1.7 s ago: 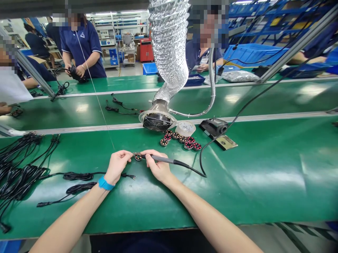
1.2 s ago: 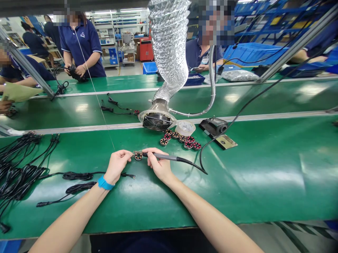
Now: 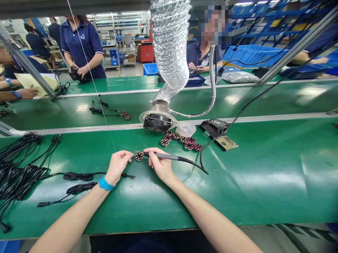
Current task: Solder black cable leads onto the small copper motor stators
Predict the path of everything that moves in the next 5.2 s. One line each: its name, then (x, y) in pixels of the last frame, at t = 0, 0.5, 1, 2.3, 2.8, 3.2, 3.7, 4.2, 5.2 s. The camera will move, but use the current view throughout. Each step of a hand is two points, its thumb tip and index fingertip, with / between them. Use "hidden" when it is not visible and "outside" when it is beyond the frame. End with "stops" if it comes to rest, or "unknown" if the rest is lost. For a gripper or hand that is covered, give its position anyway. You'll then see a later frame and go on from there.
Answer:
grey soldering iron: (163, 156) (155, 158) (148, 157) (146, 161) (146, 161) (146, 161) (147, 160) (166, 147) (165, 152)
thin silver solder wire: (104, 116) (104, 114) (104, 114) (116, 115) (117, 116) (118, 117) (114, 118) (109, 118) (111, 120)
right hand: (150, 151)/(144, 153) (146, 152)/(141, 148) (141, 161)/(137, 145) (142, 162)/(135, 148) (142, 162)/(135, 148) (142, 162)/(135, 148) (142, 162)/(136, 147) (156, 144)/(151, 146) (153, 149)/(149, 152)

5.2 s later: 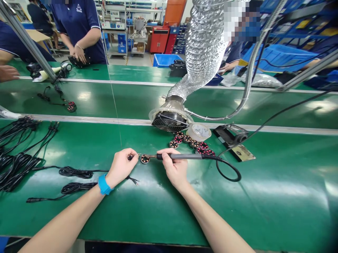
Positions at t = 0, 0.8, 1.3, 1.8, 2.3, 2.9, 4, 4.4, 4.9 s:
grey soldering iron: (177, 157) (154, 160) (155, 161) (153, 163) (153, 160) (156, 160) (175, 161) (176, 169) (176, 167)
thin silver solder wire: (116, 112) (121, 103) (117, 108) (119, 104) (115, 106) stops
right hand: (164, 152)/(158, 155) (144, 156)/(141, 145) (145, 156)/(143, 145) (145, 158)/(140, 146) (145, 157)/(142, 145) (147, 158)/(144, 144) (164, 152)/(158, 151) (162, 160)/(155, 163) (162, 159)/(155, 162)

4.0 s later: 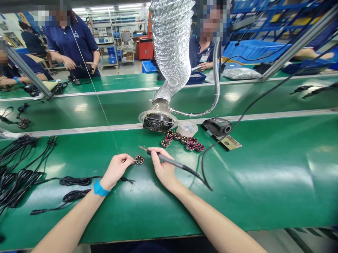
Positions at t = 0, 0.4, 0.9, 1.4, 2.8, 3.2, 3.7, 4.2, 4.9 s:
grey soldering iron: (164, 158) (165, 165) (165, 163) (167, 162) (149, 159) (148, 159) (145, 163) stops
right hand: (153, 151)/(149, 151) (152, 158)/(147, 162) (152, 157)/(147, 161) (154, 156)/(149, 159) (141, 159)/(137, 147) (141, 161)/(137, 147) (140, 161)/(133, 151) stops

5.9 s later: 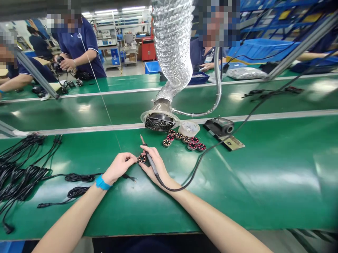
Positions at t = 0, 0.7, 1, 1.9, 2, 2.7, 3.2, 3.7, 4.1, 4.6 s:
grey soldering iron: (150, 160) (153, 158) (168, 165) (170, 161) (170, 161) (151, 159) (151, 160) (153, 159) (154, 160) (148, 159)
right hand: (143, 163)/(141, 147) (143, 158)/(144, 145) (156, 156)/(151, 161) (157, 154)/(152, 158) (157, 154)/(152, 158) (144, 161)/(140, 146) (145, 159)/(141, 145) (144, 158)/(143, 143) (142, 159)/(144, 143) (140, 162)/(140, 146)

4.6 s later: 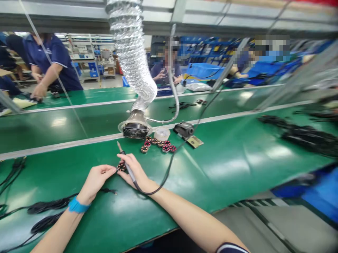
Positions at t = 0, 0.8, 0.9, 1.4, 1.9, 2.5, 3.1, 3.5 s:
grey soldering iron: (128, 167) (127, 169) (127, 168) (131, 166) (130, 171) (166, 160) (160, 161) (160, 156)
small copper motor stator: (121, 167) (119, 167) (119, 167) (111, 150) (104, 148) stops
bundled black cable: (45, 223) (43, 214) (42, 213) (41, 208) (50, 221) (54, 198) (50, 163) (50, 163)
thin silver solder wire: (82, 126) hidden hidden hidden (66, 127) (48, 133) (83, 124) (76, 115)
left hand: (120, 168)/(118, 170) (123, 170)/(117, 176) (122, 169)/(118, 175) (111, 151)/(109, 155) (71, 178)/(67, 185) (42, 209)/(46, 201) (109, 175)/(110, 180) (114, 164)/(117, 167)
right hand: (120, 172)/(118, 156) (122, 169)/(116, 157) (122, 169)/(117, 156) (127, 165)/(120, 155) (125, 166)/(120, 163) (156, 153)/(151, 152) (155, 153)/(150, 147) (153, 153)/(153, 144)

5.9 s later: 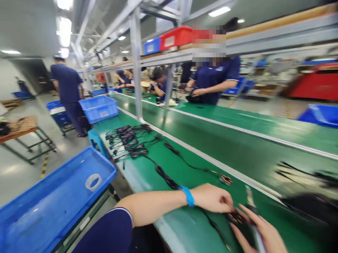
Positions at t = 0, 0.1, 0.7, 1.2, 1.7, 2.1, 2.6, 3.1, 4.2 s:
grey soldering iron: (257, 232) (256, 236) (266, 240) (267, 236) (270, 239) (273, 240) stops
small copper motor stator: (236, 216) (237, 216) (264, 229) (271, 233) (275, 236) (277, 236) (274, 235) (271, 233) (273, 233)
thin silver solder wire: hidden hidden (240, 141) (234, 140) (236, 141) (248, 147) (237, 143) (232, 139) (233, 140)
left hand: (231, 212)/(229, 210) (231, 210)/(227, 209) (243, 214)/(235, 215) (245, 219)/(232, 216) (245, 210)/(236, 208) (247, 216)/(232, 215) (254, 211)/(235, 208) (249, 210)/(237, 212) (252, 213)/(238, 212)
right hand: (233, 219)/(237, 206) (234, 220)/(238, 206) (247, 231)/(252, 209) (246, 230)/(256, 211) (246, 231)/(258, 212) (250, 232)/(259, 213) (249, 232)/(259, 213) (247, 228)/(262, 214) (251, 231)/(261, 214)

